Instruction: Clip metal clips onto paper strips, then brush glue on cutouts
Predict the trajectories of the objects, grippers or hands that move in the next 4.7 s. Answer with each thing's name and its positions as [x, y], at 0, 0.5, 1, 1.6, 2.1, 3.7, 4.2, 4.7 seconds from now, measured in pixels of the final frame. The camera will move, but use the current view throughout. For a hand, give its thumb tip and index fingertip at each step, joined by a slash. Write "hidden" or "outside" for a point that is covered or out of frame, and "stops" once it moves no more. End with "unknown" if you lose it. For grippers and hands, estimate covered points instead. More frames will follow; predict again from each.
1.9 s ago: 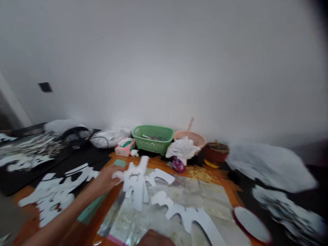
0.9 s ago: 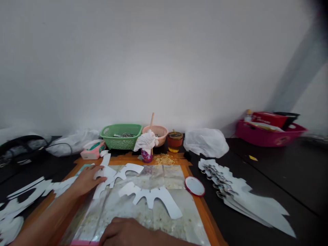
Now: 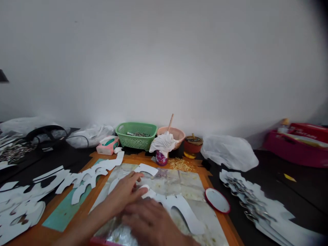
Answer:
large white arched cutout: [168, 203] [161, 211] [158, 227] [164, 221] stops
small white arched cutout: [139, 170] [139, 170] [135, 174] [165, 178] [171, 184] [164, 185] stops
large white arched cutout: hidden hidden hidden hidden hidden [97, 220] [93, 216] [89, 221]
medium white arched cutout: [87, 181] [87, 181] [87, 181] [87, 181] [87, 181] [87, 181] [87, 181] [95, 174]
left hand: [145, 188]/[146, 178] [145, 214]/[151, 212] [125, 183]/[128, 178] [160, 187]/[164, 177] [160, 191]/[163, 187] [87, 227]/[98, 213] [81, 230]/[95, 214] [96, 183]/[96, 177]
right hand: [131, 231]/[123, 221] [182, 225]/[168, 220] [175, 219]/[172, 219] [174, 174]/[167, 169] [180, 181]/[177, 172] [177, 191]/[175, 189] stops

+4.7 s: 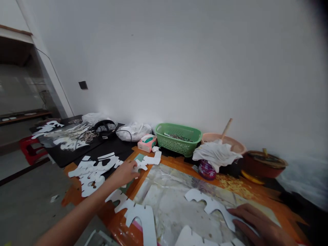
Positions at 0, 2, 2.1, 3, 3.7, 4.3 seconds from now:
medium white arched cutout: [137, 166] [149, 178] [149, 178] [149, 178] [154, 177] [150, 181]
small white arched cutout: [150, 160] [150, 160] [151, 160] [166, 165] [163, 164] [163, 164]
left hand: [138, 175]/[138, 169] [147, 162]/[145, 161] unknown

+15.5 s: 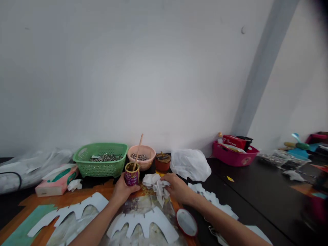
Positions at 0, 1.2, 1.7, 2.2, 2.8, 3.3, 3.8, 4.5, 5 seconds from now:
purple glue can: [132, 176] [126, 188] [122, 222] [119, 214] [116, 213] [122, 203] [125, 194] [129, 182] [129, 182]
long wooden glue brush: [138, 152] [154, 190] [149, 239] [185, 188] [168, 183] [159, 180] [166, 135] [170, 165] [172, 175]
left hand: [139, 186]/[131, 174] [126, 195]/[123, 178] [128, 220]/[122, 198] [119, 233]/[119, 201] [121, 236]/[118, 204] [124, 224]/[121, 195] unknown
right hand: [161, 189]/[160, 184] [147, 193]/[141, 197] [141, 234]/outside [188, 181]/[184, 180] [180, 172]/[179, 173] [170, 170]/[172, 174] [176, 132]/[179, 137] [166, 165]/[171, 166] [178, 186]/[169, 189]

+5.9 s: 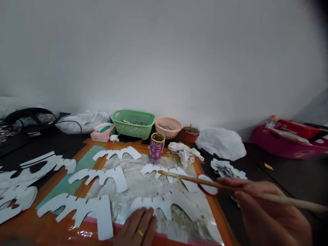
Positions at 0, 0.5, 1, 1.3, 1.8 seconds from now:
long wooden glue brush: [225, 187] [203, 194] [191, 188] [187, 183] [185, 185]
right hand: [238, 193]/[247, 194] [204, 193]/[208, 194] [195, 183]/[199, 184] [192, 179]/[195, 180] [188, 180]/[191, 182]

